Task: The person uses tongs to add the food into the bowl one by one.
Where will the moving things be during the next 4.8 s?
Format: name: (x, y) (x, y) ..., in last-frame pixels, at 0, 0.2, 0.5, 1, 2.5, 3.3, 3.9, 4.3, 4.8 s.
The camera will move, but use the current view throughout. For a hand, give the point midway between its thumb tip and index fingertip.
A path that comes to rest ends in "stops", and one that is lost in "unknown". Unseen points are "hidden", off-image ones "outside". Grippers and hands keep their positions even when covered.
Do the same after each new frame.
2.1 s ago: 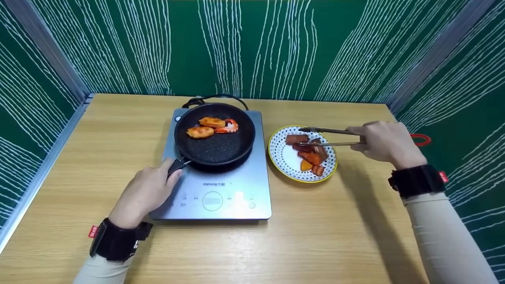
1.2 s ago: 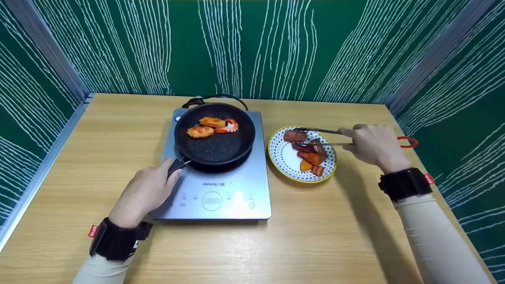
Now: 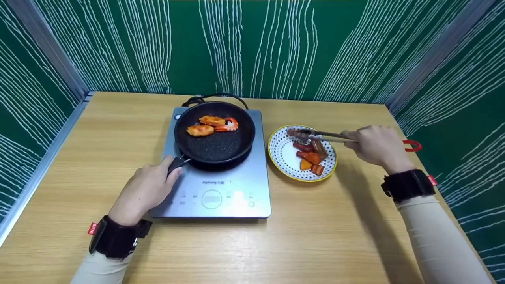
metal tongs with red loop: (347, 138) (348, 138) (344, 133) (289, 136) (257, 142) (287, 136) (354, 152) (365, 160) (371, 168)
flat brown meat slab: (297, 134) (298, 133) (289, 125) (228, 128) (200, 141) stops
right hand: (354, 139) (355, 138) (348, 134) (296, 133) (258, 139) (291, 135) (358, 150) (369, 160) (373, 170)

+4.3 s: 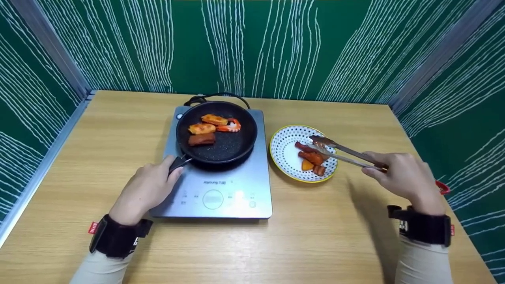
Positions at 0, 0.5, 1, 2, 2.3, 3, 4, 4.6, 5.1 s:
metal tongs with red loop: (368, 162) (373, 169) (368, 169) (359, 168) (359, 168) (360, 163) (297, 136) (279, 134) (278, 135)
orange-red chicken drumette: (312, 158) (312, 158) (308, 156) (302, 154) (302, 154) (308, 147) (242, 127) (228, 132) (228, 133)
right hand: (371, 161) (376, 171) (370, 170) (362, 169) (362, 169) (364, 163) (304, 137) (284, 135) (284, 137)

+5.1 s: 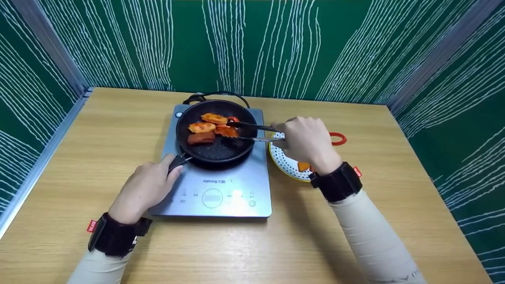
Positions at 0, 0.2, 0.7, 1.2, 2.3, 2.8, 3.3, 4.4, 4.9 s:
metal tongs with red loop: (278, 134) (279, 134) (309, 134) (345, 148) (347, 160) (348, 161) (348, 160) (331, 150) (318, 153)
dark red meat piece: (302, 141) (302, 141) (302, 141) (302, 141) (302, 141) (302, 142) (300, 142) (275, 127) (260, 131)
right hand: (283, 136) (285, 137) (312, 134) (350, 146) (349, 161) (351, 161) (351, 160) (339, 150) (324, 150)

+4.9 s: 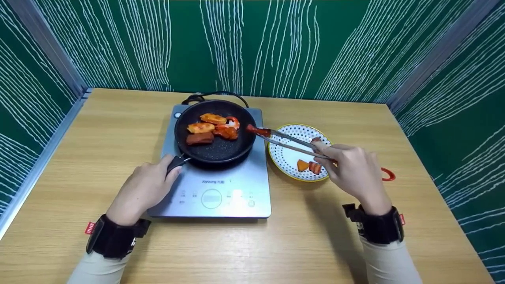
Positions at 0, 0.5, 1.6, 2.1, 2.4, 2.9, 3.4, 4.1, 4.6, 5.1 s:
metal tongs with red loop: (317, 152) (306, 152) (281, 141) (274, 141) (273, 142) (276, 141) (279, 138) (273, 141) (286, 137) (361, 153)
dark red meat piece: (259, 131) (248, 129) (229, 137) (224, 139) (225, 142) stops
right hand: (324, 150) (312, 150) (286, 140) (280, 137) (279, 140) (281, 140) (282, 136) (279, 141) (290, 137) (360, 151)

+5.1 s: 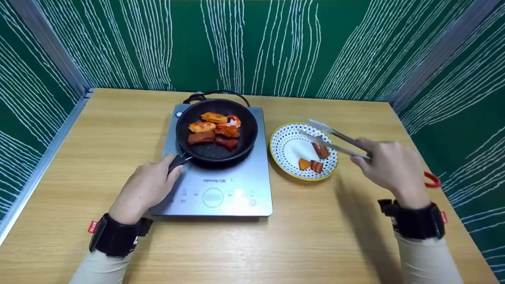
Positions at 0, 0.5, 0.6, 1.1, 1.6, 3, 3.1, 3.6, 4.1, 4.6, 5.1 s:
metal tongs with red loop: (363, 151) (367, 165) (364, 165) (349, 163) (360, 165) (347, 157) (339, 155) (296, 148) (262, 146) (258, 146) (271, 143)
glossy brown pork rib: (321, 148) (321, 148) (318, 146) (310, 146) (309, 148) (288, 134) (281, 133) (232, 139) (204, 147) stops
right hand: (362, 150) (368, 166) (367, 165) (351, 160) (360, 168) (348, 155) (343, 153) (299, 149) (265, 145) (261, 146) (272, 145)

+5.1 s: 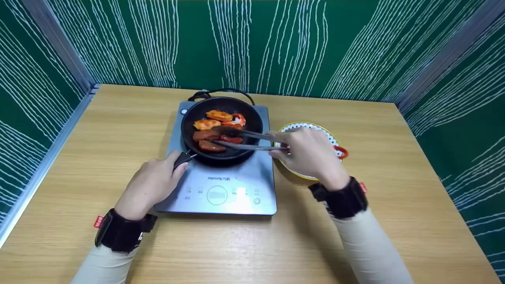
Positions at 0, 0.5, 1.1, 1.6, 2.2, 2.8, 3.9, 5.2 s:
metal tongs with red loop: (276, 143) (338, 152) (372, 172) (373, 174) (369, 172) (357, 152) (295, 115) (290, 116)
small orange food chunk: (308, 164) (308, 164) (308, 164) (309, 163) (306, 158) (289, 136) (243, 121) (250, 126)
right hand: (278, 144) (338, 151) (370, 173) (370, 176) (369, 173) (355, 152) (300, 115) (306, 118)

